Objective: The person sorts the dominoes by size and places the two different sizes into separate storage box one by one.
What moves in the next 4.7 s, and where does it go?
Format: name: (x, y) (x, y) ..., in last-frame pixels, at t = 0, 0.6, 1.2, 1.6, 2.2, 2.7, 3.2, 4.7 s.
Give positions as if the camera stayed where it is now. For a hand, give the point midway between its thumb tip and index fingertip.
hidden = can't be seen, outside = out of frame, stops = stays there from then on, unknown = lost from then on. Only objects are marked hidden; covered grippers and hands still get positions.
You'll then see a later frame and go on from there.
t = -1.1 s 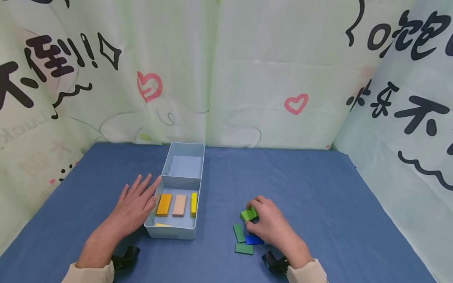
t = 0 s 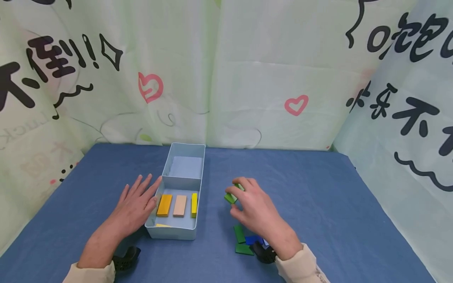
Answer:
thick light green domino block: (233, 194) (216, 193) (196, 199) (187, 207) (186, 218) stops
right hand: (236, 197) (219, 197) (199, 203) (193, 209) (191, 215) (199, 206) (207, 207) (260, 218)

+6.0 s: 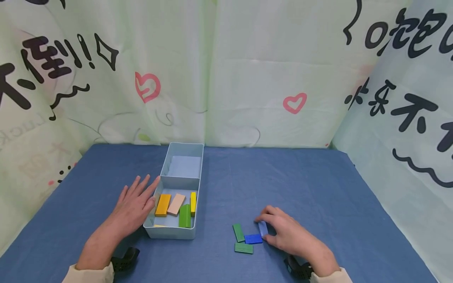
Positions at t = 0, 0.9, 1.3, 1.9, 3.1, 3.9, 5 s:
light blue domino: (263, 230) (248, 199) (238, 187) (218, 176) (194, 169) hidden hidden
right hand: (263, 228) (250, 197) (239, 187) (221, 175) (198, 169) (203, 172) (234, 186)

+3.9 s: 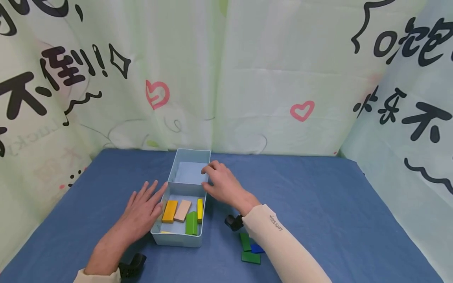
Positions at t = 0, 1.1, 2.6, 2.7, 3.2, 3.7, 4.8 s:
dark green domino: (245, 241) (245, 241) (245, 241) (245, 241) (246, 242) (245, 240) (229, 198)
right hand: (209, 178) (241, 193) (250, 236) (250, 238) (249, 243) (247, 240) (233, 200)

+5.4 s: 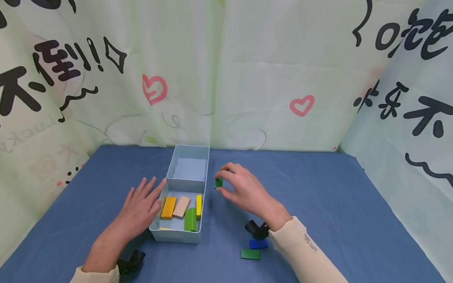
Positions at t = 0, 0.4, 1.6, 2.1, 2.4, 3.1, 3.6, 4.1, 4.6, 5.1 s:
dark green domino: (219, 182) (210, 174) (193, 179) stops
right hand: (223, 185) (214, 177) (206, 177) (222, 185) (230, 192) (251, 208) (257, 215) (260, 220) (261, 226) (261, 237)

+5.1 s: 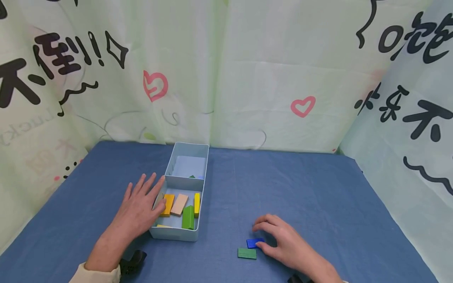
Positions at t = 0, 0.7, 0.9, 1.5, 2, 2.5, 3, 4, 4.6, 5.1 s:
dark blue domino: (255, 243) (254, 239) (252, 235) (242, 211) (229, 192) (216, 178) (204, 169) (194, 175) stops
right hand: (259, 236) (261, 238) (259, 235) (249, 213) (237, 194) (224, 180) (212, 171) (200, 171) (214, 176) (231, 190)

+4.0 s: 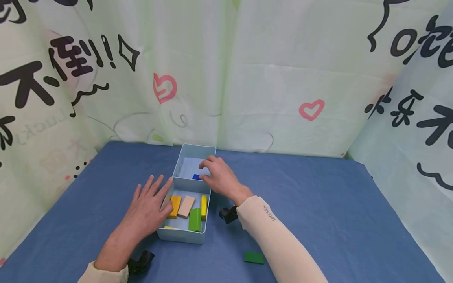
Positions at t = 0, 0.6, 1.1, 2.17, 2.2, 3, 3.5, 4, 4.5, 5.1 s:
dark green domino: (254, 258) (254, 258) (254, 258) (254, 258) (254, 258) (254, 258) (254, 258) (254, 257) (254, 255) (253, 245)
right hand: (207, 173) (221, 179) (238, 193) (260, 224) (260, 225) (258, 239) (255, 247) (255, 254) (255, 256) (255, 246)

